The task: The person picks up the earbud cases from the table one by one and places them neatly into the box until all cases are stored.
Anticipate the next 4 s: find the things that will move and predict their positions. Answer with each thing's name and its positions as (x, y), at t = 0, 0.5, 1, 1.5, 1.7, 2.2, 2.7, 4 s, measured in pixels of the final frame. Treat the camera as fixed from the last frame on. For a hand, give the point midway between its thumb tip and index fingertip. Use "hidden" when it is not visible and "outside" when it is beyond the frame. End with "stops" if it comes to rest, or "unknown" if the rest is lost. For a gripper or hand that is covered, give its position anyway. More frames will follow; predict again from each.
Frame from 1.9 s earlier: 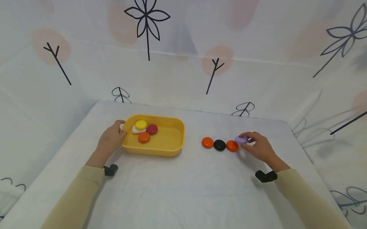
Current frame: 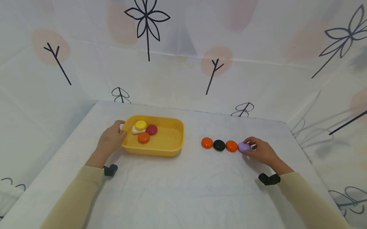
right hand: (250, 148) (249, 145) (247, 142) (245, 140) (243, 139) (238, 136) (231, 134) (213, 131)

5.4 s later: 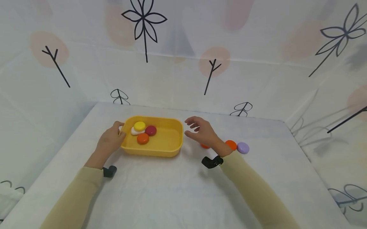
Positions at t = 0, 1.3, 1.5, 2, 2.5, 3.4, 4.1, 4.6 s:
right hand: (190, 128) (157, 135) (153, 135) (147, 134) (143, 132) (144, 136) (145, 139) (145, 139)

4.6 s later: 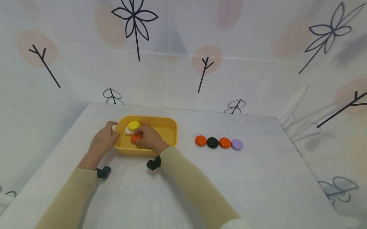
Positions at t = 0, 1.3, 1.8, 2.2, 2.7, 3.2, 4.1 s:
orange round earbud case: (136, 138) (136, 139) (135, 137) (134, 134) (134, 134) (139, 134) (154, 134)
right hand: (139, 139) (139, 139) (137, 138) (137, 135) (137, 135) (142, 135) (158, 135)

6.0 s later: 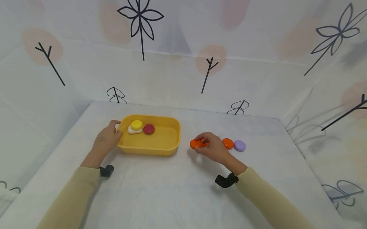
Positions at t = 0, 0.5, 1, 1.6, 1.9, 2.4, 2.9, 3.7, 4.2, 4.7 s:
orange round earbud case: (197, 144) (201, 149) (204, 151) stops
right hand: (200, 145) (206, 151) (209, 153) (210, 154) (211, 154) (211, 154) (208, 146) (201, 140) (198, 135) (191, 131)

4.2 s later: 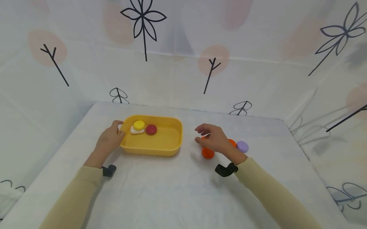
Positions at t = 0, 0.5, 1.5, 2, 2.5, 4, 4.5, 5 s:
right hand: (201, 136) (194, 131) (173, 122) (164, 123) (157, 126) (153, 131) stops

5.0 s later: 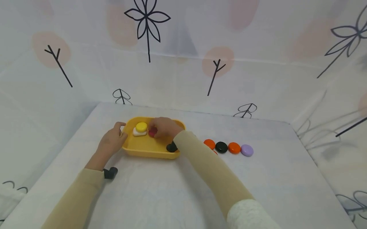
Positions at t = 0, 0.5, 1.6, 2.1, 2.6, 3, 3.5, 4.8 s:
dark red round earbud case: (153, 132) (153, 132) (153, 130) (154, 128) (157, 126) (161, 126) (165, 128) (187, 131)
right hand: (157, 135) (158, 135) (156, 133) (157, 130) (160, 129) (163, 128) (168, 131) (189, 134)

